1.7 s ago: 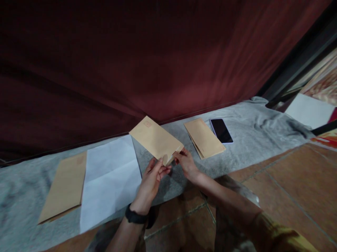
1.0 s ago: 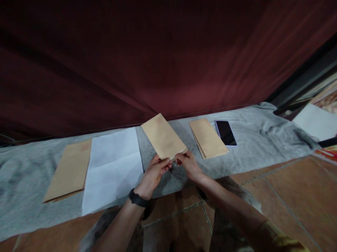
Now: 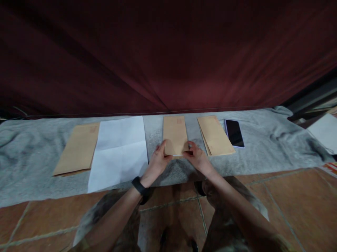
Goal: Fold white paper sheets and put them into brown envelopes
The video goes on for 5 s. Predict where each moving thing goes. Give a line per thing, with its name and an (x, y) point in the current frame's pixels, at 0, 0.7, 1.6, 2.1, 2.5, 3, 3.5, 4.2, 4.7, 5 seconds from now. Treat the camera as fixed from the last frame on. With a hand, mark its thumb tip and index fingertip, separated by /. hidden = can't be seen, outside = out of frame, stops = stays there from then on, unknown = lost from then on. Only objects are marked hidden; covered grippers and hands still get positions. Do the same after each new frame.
left hand: (171, 156)/(168, 140) (171, 157)/(174, 153) (171, 161)/(175, 158) (170, 160)/(174, 158) (173, 164)/(180, 156) (183, 171)/(182, 158) (177, 170)/(179, 158) (176, 171)/(174, 157) (178, 171)/(174, 158) (173, 172)/(174, 157)
right hand: (184, 154)/(186, 143) (183, 157)/(177, 151) (184, 161)/(178, 154) (184, 155)/(181, 155) (185, 155)/(182, 155) (184, 154)/(183, 154) (175, 169)/(170, 156) (178, 171)/(178, 156) (184, 170)/(185, 155) (171, 173)/(170, 157)

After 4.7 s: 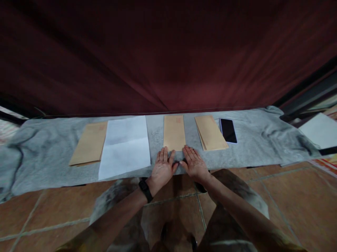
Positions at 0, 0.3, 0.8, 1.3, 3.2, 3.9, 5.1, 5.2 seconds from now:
left hand: (176, 163)/(173, 151) (172, 165)/(173, 151) (172, 163)/(167, 151) (176, 163)/(176, 151) (167, 148)/(168, 148) (174, 143)/(174, 141) (172, 152)/(169, 144) (171, 152)/(169, 144)
right hand: (181, 162)/(183, 149) (170, 163)/(169, 150) (176, 164)/(177, 150) (179, 161)/(177, 150) (178, 157)/(175, 149) (181, 147)/(177, 142) (184, 146)/(186, 142) (186, 146)/(185, 141)

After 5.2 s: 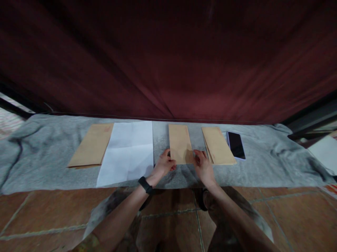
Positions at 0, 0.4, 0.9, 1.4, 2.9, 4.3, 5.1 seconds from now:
left hand: (177, 162)/(174, 153) (175, 161)/(174, 152) (175, 170)/(180, 160) (180, 174)/(178, 163) (187, 186)/(177, 164) (184, 177)/(180, 163) (183, 177)/(181, 163)
right hand: (193, 157)/(192, 152) (178, 171)/(177, 158) (181, 172)/(178, 158) (187, 170)/(188, 156) (187, 174)/(189, 158) (209, 144)/(212, 138) (213, 148)/(222, 144)

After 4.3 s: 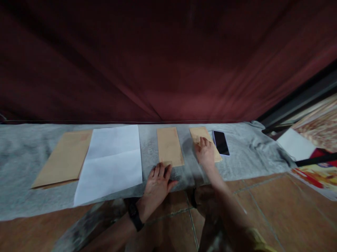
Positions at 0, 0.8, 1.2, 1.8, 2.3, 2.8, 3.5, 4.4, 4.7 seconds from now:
right hand: (197, 145)/(199, 138) (201, 148)/(209, 143) (200, 148)/(209, 144) (183, 154)/(182, 146) (174, 161)/(172, 152) (174, 161)/(172, 152) (175, 162)/(173, 153) (168, 160)/(165, 152) (170, 149)/(168, 142)

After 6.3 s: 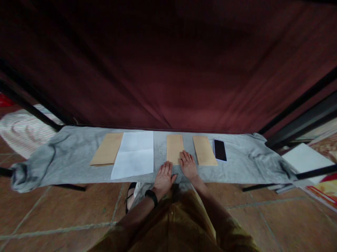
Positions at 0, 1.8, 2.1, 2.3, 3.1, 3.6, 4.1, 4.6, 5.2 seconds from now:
brown envelope: (175, 149) (177, 148) (176, 147) (180, 144) (174, 148) stops
left hand: (175, 175)/(172, 164) (169, 162)/(167, 158) unknown
right hand: (181, 160)/(180, 153) (184, 159)/(185, 160) (188, 156)/(186, 155) (187, 155)/(183, 155) (180, 159)/(182, 159) (174, 176)/(173, 167) (177, 176)/(174, 166) (182, 174)/(181, 165) (176, 175)/(174, 165)

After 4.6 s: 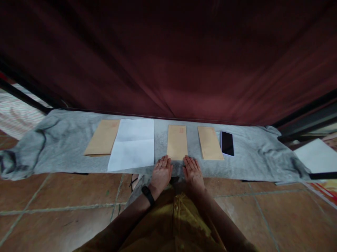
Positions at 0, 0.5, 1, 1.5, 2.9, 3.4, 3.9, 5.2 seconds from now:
brown envelope: (177, 142) (177, 142) (179, 139) (186, 142) (210, 142) stops
left hand: (174, 167)/(174, 162) (170, 157)/(169, 150) (180, 154)/(176, 144) (187, 158)/(185, 155) (206, 155)/(202, 146) (203, 154)/(205, 146) (204, 157)/(206, 153) unknown
right hand: (185, 168)/(183, 159) (178, 169)/(177, 158) (181, 160)/(179, 152) (193, 154)/(191, 157) (224, 156)/(221, 155) (222, 158)/(220, 155) (221, 158)/(219, 156) (217, 159)/(220, 156)

